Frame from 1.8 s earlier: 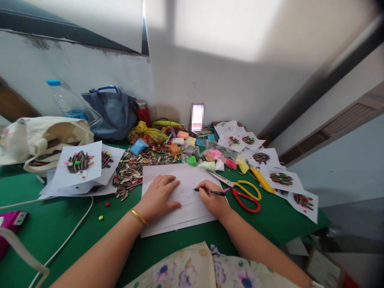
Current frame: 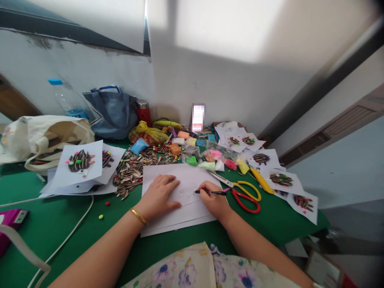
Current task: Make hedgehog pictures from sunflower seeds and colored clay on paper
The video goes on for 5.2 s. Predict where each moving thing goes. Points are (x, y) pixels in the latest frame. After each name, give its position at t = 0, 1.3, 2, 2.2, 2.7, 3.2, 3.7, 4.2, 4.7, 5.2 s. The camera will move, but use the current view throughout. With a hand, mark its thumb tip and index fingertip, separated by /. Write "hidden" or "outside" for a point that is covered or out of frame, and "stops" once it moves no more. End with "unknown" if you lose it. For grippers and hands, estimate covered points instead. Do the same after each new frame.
black pen: (211, 192) (213, 190) (212, 186) (207, 188) (206, 186) (206, 189) (206, 177) hidden hidden hidden
right hand: (203, 191)/(199, 192) (205, 189)/(201, 191) (205, 182)/(201, 175) (202, 183)/(198, 175) (202, 183)/(198, 175) (203, 186)/(196, 177) (210, 177)/(200, 174) (196, 178)/(189, 175) (198, 177)/(191, 174) (196, 175)/(193, 168)

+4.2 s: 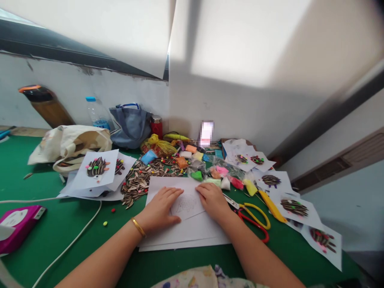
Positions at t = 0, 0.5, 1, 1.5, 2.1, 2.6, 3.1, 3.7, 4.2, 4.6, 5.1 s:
right hand: (201, 194)/(194, 190) (203, 193)/(196, 189) (201, 191)/(199, 183) (224, 180)/(219, 177) (216, 198)/(218, 200) (218, 197)/(216, 194) (213, 196)/(206, 192) (216, 196)/(209, 192) (217, 197)/(208, 189) (203, 203)/(199, 196) (210, 192)/(207, 187)

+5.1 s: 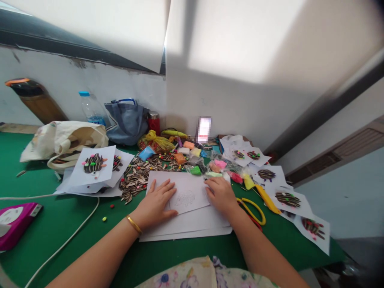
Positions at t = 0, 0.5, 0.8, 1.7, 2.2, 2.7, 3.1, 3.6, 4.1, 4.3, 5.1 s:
bag of pale green clay: (215, 174) (211, 170) (197, 176) (186, 190) (186, 191) (186, 193) (186, 193) (188, 192) (188, 194) (191, 196) (189, 191)
left hand: (175, 213)/(179, 191) (177, 205)/(180, 191) (182, 195)/(184, 186) (181, 191)/(182, 191) (182, 193)/(184, 189) (184, 195)/(184, 193) (183, 195)/(184, 196) (183, 194)/(185, 189) (185, 197)/(186, 193) (183, 194)/(182, 196) (182, 193)/(185, 190)
right hand: (208, 187)/(204, 182) (215, 173)/(213, 168) (201, 180)/(198, 176) (189, 194)/(182, 186) (191, 194)/(183, 187) (190, 194)/(183, 189) (190, 195)/(183, 190) (193, 190)/(185, 186) (191, 190)/(185, 188) (192, 188)/(185, 189) (187, 196)/(183, 187)

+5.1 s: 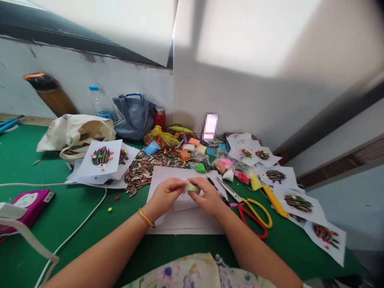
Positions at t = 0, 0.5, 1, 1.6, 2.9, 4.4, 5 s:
bag of pale green clay: (192, 187) (210, 174) (213, 174) stops
bag of white clay: (229, 174) (229, 174) (229, 174) (229, 174) (188, 189) stops
left hand: (185, 189)/(188, 186) (182, 187)/(185, 185) (178, 196)/(180, 187) (179, 201)/(182, 187) (185, 190)/(185, 185) (184, 188)/(185, 190) (185, 191)/(191, 187)
right hand: (190, 192)/(187, 183) (208, 178)/(208, 174) (216, 175)/(213, 171) (213, 176)/(212, 169) (196, 190)/(190, 183) (194, 189)/(191, 187) (188, 194)/(188, 194)

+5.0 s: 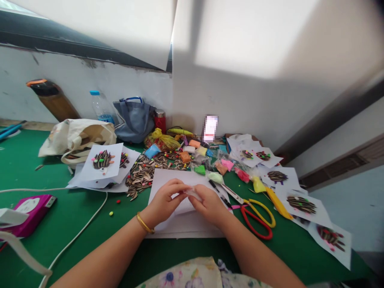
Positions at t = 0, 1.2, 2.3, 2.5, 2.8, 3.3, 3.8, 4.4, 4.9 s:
right hand: (190, 197)/(189, 197) (190, 199)/(191, 190) (193, 193)/(192, 197) (194, 192)/(192, 197) (195, 190)/(193, 195) (192, 196)/(194, 192) (191, 197)/(191, 193) (192, 196)/(194, 193) (194, 193)/(194, 191)

